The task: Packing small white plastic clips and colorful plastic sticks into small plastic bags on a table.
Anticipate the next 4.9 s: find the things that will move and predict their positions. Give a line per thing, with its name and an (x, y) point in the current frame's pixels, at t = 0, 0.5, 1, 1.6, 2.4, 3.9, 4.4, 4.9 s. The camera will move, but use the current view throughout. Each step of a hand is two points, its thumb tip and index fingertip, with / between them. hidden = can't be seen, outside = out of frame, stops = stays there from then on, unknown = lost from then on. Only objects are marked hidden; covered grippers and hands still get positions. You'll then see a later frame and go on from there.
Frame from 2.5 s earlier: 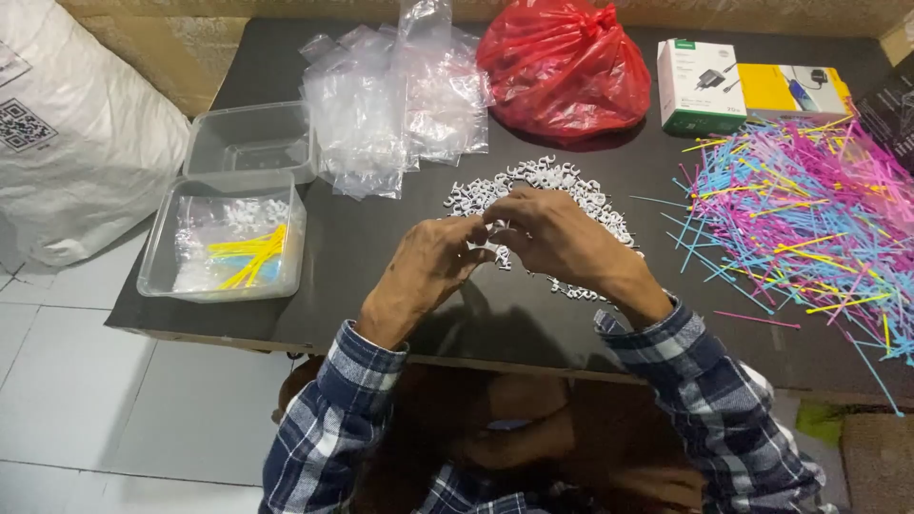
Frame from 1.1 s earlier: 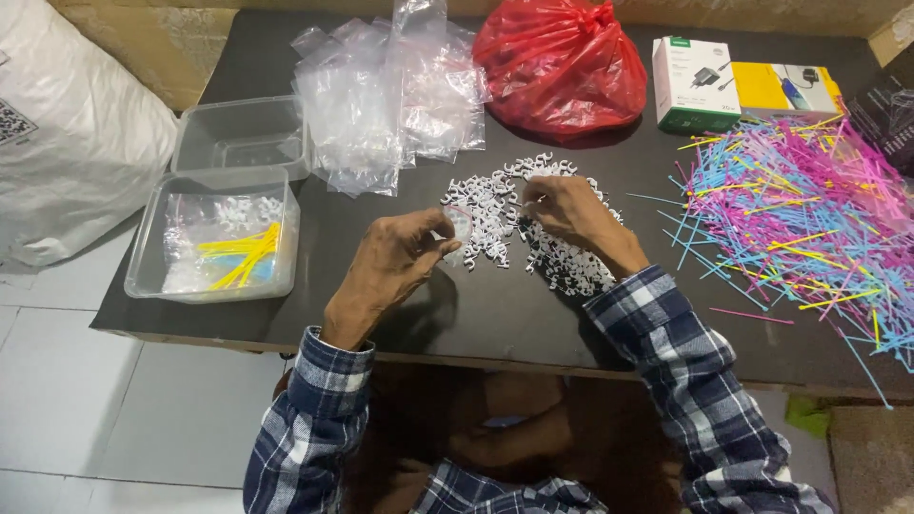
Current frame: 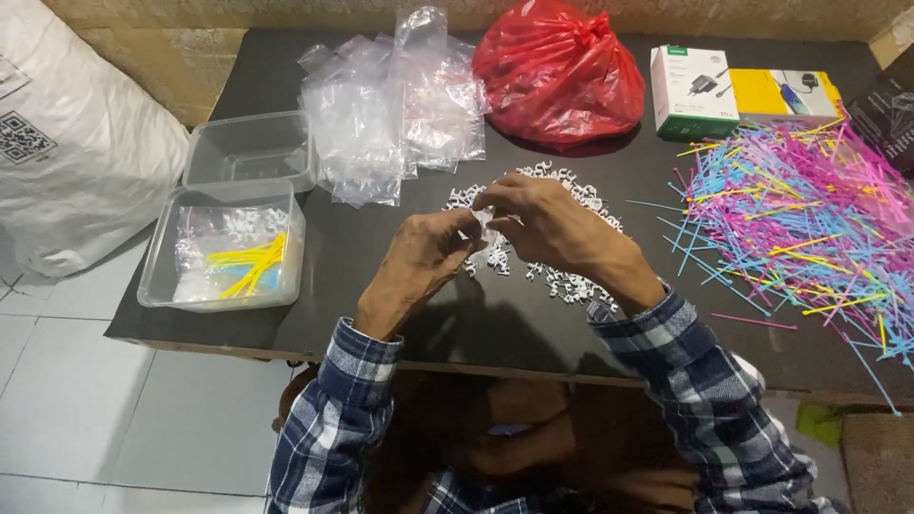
small clear zip bag with red seal: (480, 226) (460, 228) (431, 231) (442, 230) (464, 237) (451, 230) stops
left hand: (476, 243)/(481, 240) (461, 244)/(459, 241) (433, 246)/(430, 244) (444, 244)/(440, 242) (460, 250)/(458, 246) (454, 241)/(450, 240) stops
right hand: (492, 223)/(473, 212) (490, 208)/(480, 198) (517, 231)/(508, 226) (508, 233)/(502, 228) (522, 218)/(513, 203) (513, 228)/(507, 224) (506, 229)/(490, 214) (511, 231)/(511, 226)

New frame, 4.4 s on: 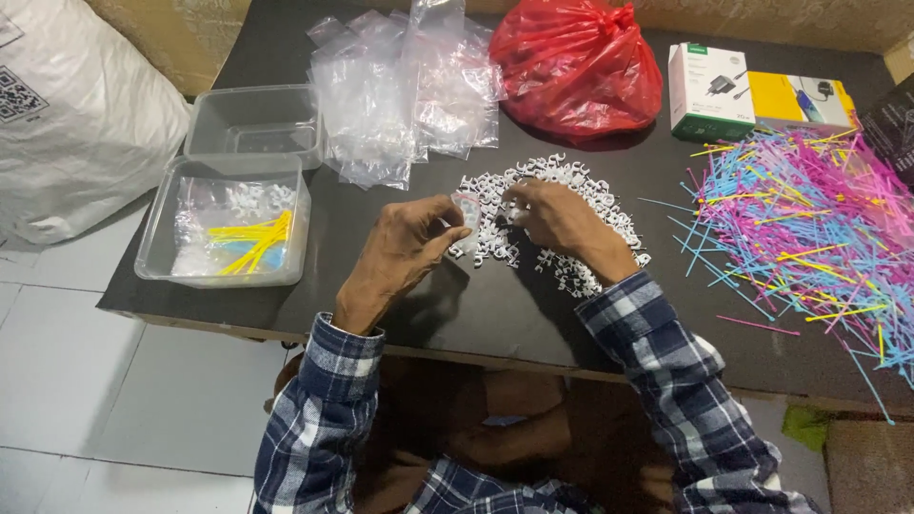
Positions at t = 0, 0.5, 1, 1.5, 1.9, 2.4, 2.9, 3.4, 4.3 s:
small clear zip bag with red seal: (466, 218) (468, 219) (470, 220) (488, 215) (468, 217) (456, 216) (462, 216) (464, 217) (481, 217)
left hand: (467, 231)/(465, 227) (467, 233)/(464, 230) (471, 231)/(469, 227) (485, 230)/(489, 226) (469, 230)/(466, 228) (459, 228)/(454, 226) (465, 229)/(461, 227) (467, 232)/(462, 230) (483, 224)/(485, 223)
right hand: (517, 221)/(502, 204) (521, 223)/(521, 218) (523, 205)/(522, 200) (494, 207)/(491, 193) (524, 186)/(515, 184) (538, 189)/(530, 185) (525, 205)/(520, 197) (520, 209)/(508, 203) (490, 198)/(470, 184)

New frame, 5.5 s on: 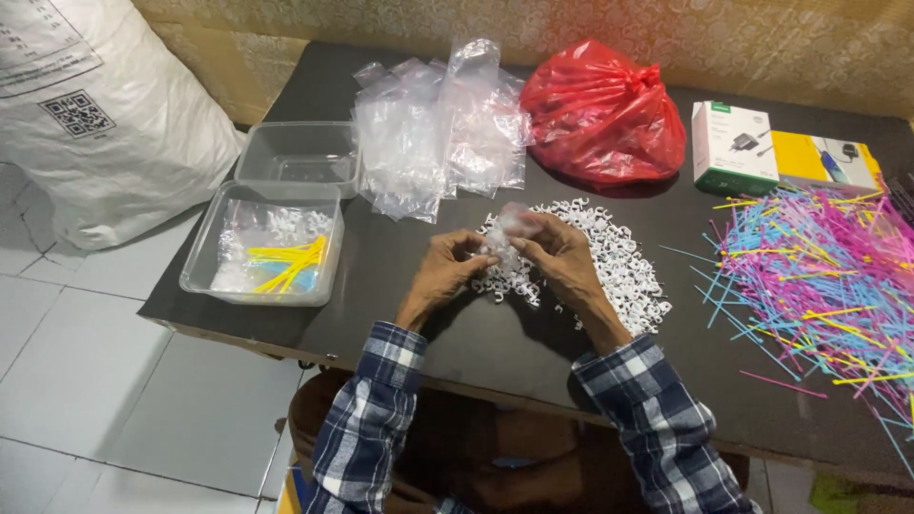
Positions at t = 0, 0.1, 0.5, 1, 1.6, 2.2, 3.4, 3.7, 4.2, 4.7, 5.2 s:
small clear zip bag with red seal: (504, 234) (500, 223) (495, 220) (493, 225) (495, 222) (428, 226) (293, 230) (282, 230) (290, 226) stops
left hand: (503, 265)/(495, 246) (501, 255)/(495, 237) (491, 250)/(485, 237) (490, 253)/(482, 240) (493, 253)/(485, 239) (435, 256)/(413, 245) (312, 272)/(321, 268) (316, 276)/(315, 272) (323, 276)/(310, 243) (312, 270)/(308, 246) (307, 270)/(314, 242)
right hand: (511, 242)/(516, 214) (509, 249)/(517, 215) (500, 251)/(504, 236) (504, 246)/(505, 238) (499, 257)/(502, 239) (442, 246)/(448, 222) (330, 221)/(305, 199) (313, 223)/(302, 207) (308, 227)/(317, 215) (306, 229)/(322, 220) (332, 237)/(341, 214)

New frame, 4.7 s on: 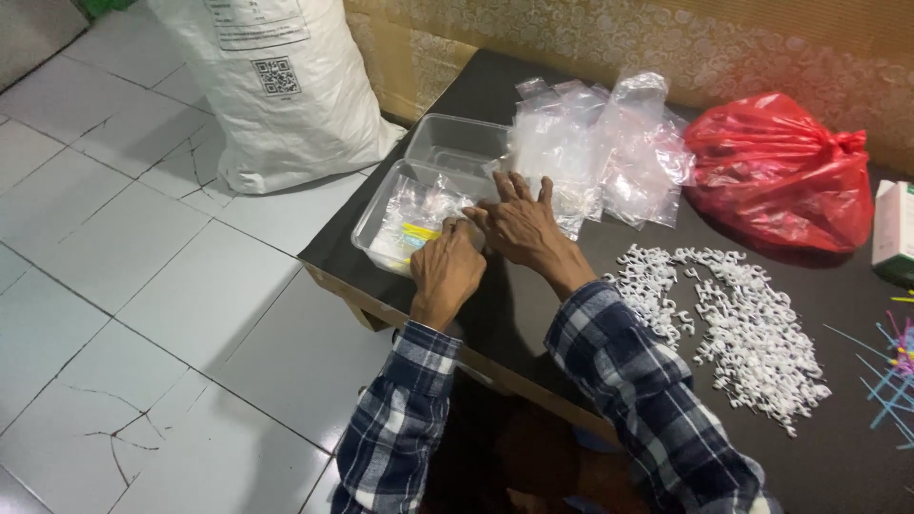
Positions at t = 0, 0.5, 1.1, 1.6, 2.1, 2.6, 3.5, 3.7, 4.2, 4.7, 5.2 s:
larger clear plastic bag: hidden hidden hidden hidden hidden (561, 195) (745, 293) (794, 316) (850, 354) (881, 372) (894, 402)
left hand: (469, 252)/(465, 229) (462, 251)/(469, 227) (531, 251)/(550, 232) (546, 254)/(554, 220) (549, 256)/(556, 217) (546, 258)/(552, 212) (708, 301)/(706, 297) (759, 315)/(759, 319) (856, 368)/(861, 368) (838, 372)/(846, 362) (818, 404)/(880, 416)
right hand: (470, 214)/(478, 209) (501, 226)/(506, 208) (569, 233)/(565, 215) (555, 211)/(563, 189) (565, 209)/(570, 206) (578, 202)/(575, 183) (783, 319)/(766, 306) (827, 337)/(876, 320) (892, 381)/(889, 362) (908, 404)/outside outside

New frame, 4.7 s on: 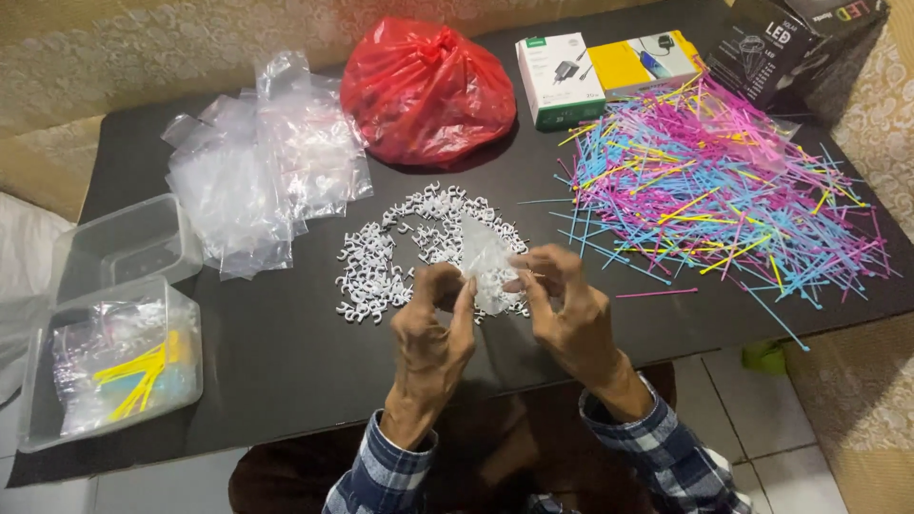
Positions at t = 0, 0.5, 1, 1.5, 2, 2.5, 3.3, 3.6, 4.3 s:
larger clear plastic bag: (488, 266) (492, 294) (505, 333) (511, 350) (524, 346) (517, 324) (537, 314) stops
left hand: (468, 283)/(464, 275) (452, 330)/(488, 312) (479, 361)/(480, 353) (475, 380)/(495, 363) (474, 365)/(492, 362) (489, 345)/(486, 343) (514, 339)/(509, 330) stops
right hand: (520, 276)/(526, 249) (526, 314)/(516, 308) (547, 339)/(537, 326) (554, 367)/(543, 373) (605, 345)/(552, 342) (744, 319)/(762, 295) (689, 256)/(670, 237) (757, 277)/(772, 255) (708, 240)/(706, 236)

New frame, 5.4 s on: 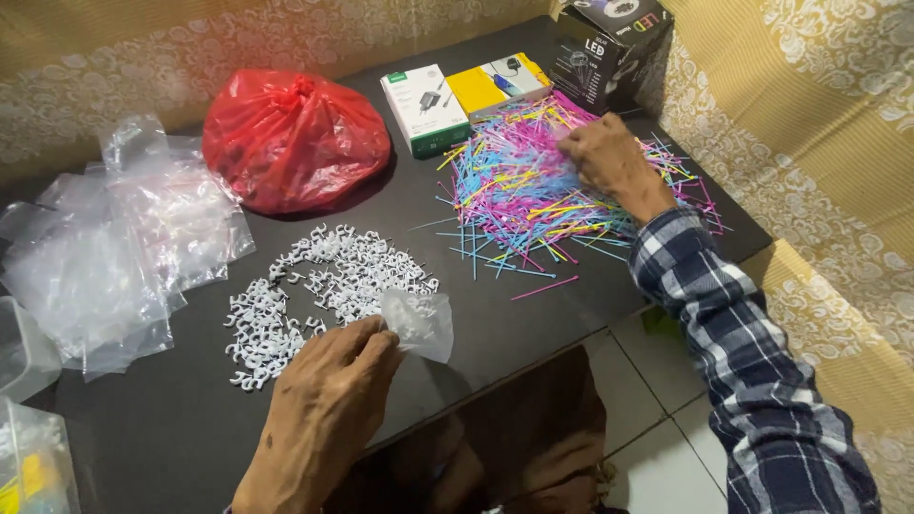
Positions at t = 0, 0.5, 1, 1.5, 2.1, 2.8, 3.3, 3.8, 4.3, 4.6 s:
larger clear plastic bag: (417, 324) (441, 314) (426, 323) (430, 329) (426, 326) (421, 325) (425, 318) (438, 344) (386, 350) (384, 347)
pink plastic stick: hidden hidden hidden hidden hidden (567, 152) (547, 195) (415, 332) (363, 350) (362, 345)
left hand: (400, 349)/(392, 344) (422, 340)/(415, 332) (407, 350)/(398, 344) (407, 352)/(403, 351) (391, 344)/(400, 341) (363, 350)/(388, 357) (375, 346)/(395, 350) (416, 351)/(411, 364) (356, 377)/(361, 382) (364, 366)/(356, 370)
right hand: (574, 154)/(563, 150) (498, 225)/(507, 204) (535, 207)/(533, 205) (517, 219)/(519, 213) (544, 210)/(540, 198) (586, 161)/(568, 140) (558, 197)/(549, 182) (471, 321)/(447, 341) (497, 222)/(510, 220) (519, 198)/(506, 197)

